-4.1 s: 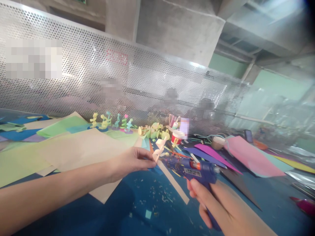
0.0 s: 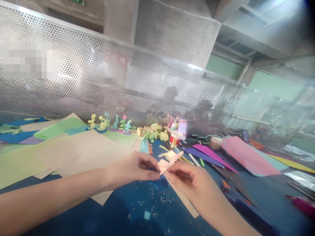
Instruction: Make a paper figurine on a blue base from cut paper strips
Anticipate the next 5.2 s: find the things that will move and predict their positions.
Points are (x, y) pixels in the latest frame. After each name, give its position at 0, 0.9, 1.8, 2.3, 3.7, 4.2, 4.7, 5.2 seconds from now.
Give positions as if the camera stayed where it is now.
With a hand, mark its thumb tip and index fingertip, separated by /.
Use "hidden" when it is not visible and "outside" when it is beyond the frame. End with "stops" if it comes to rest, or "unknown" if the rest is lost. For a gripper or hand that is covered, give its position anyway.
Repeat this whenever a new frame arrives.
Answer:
peach paper figurine on blue base: (165, 166) (162, 161) (158, 167) (149, 184) (158, 169) (158, 168) (161, 158) (163, 158)
left hand: (162, 178)/(164, 173) (159, 173)/(158, 170) (153, 173)/(154, 172) unknown
right hand: (167, 173)/(163, 174) (160, 167)/(162, 171) (168, 192)/(162, 194) (158, 188)/(156, 194) (161, 176)/(159, 177) (157, 181)/(158, 181) (160, 169)/(160, 171) (161, 168)/(163, 172)

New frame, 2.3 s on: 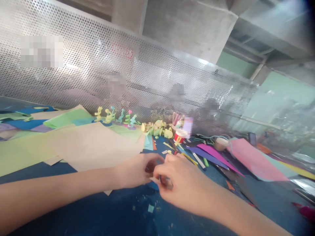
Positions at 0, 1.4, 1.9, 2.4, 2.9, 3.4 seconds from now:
peach paper figurine on blue base: (155, 178) (164, 165) (165, 164) (168, 155) stops
right hand: (164, 183)/(162, 189) (167, 172)/(165, 173) (164, 176)/(164, 177) (166, 165)/(166, 167) (167, 165)/(169, 168) (166, 165)/(164, 166)

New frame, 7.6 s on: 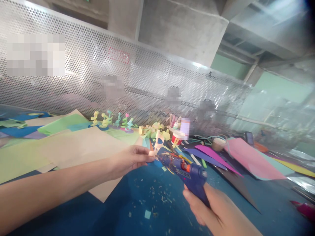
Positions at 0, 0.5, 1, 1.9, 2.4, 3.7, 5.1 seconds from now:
blue hot glue gun: (187, 172) hidden hidden (241, 207) stops
peach paper figurine on blue base: (157, 148) (156, 148) (159, 151) (166, 161) (166, 161) (156, 156) (164, 186)
left hand: (155, 160)/(154, 158) (154, 159)/(153, 157) (158, 163)/(157, 161) (163, 173)/(165, 166) (162, 173)/(164, 166) (153, 167)/(154, 161) (150, 180)/(159, 170)

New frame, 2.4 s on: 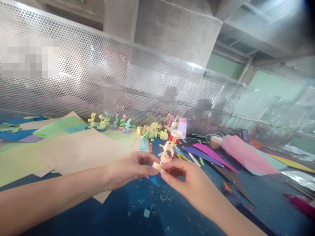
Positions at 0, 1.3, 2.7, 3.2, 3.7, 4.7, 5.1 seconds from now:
peach paper figurine on blue base: (163, 160) (154, 156) (162, 185) (160, 184) (161, 191) (153, 157) (152, 157)
left hand: (160, 172)/(161, 165) (151, 167)/(152, 161) (149, 179)/(157, 169) (153, 178)/(158, 166) (153, 184)/(158, 169) (151, 165)/(152, 160) (151, 168)/(153, 162)
right hand: (163, 173)/(160, 173) (167, 173)/(160, 172) (155, 176)/(151, 179) (156, 171)/(156, 177) (157, 165)/(151, 167) (153, 174)/(154, 167) (157, 166)/(157, 167)

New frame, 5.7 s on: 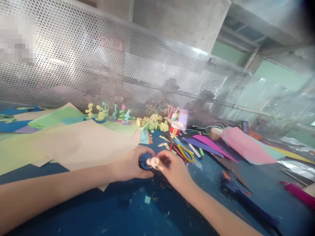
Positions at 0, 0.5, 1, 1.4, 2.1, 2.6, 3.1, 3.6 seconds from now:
peach paper figurine on blue base: (153, 163) (154, 158) (148, 153) (149, 151) (149, 151) (151, 151) (155, 157) (158, 153)
left hand: (153, 173)/(154, 157) (153, 166)/(151, 160) (150, 164)/(151, 161) (151, 162)/(151, 162) (154, 160)/(152, 164) (153, 166)/(154, 158) (154, 170)/(157, 159) (154, 164)/(155, 159)
right hand: (158, 160)/(156, 162) (155, 163)/(154, 163) (155, 161)/(154, 165) (154, 163)/(153, 164) (157, 164)/(154, 169) (184, 151)/(180, 151) (158, 164)/(155, 161) (163, 160)/(157, 160)

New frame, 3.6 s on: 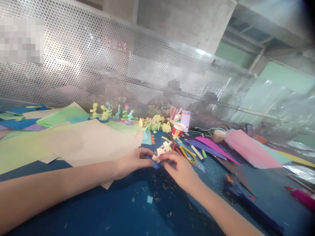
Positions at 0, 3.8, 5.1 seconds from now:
peach paper figurine on blue base: (160, 153) (145, 174) (146, 176)
left hand: (156, 164)/(158, 159) (138, 168)/(139, 175) (137, 178)/(141, 176)

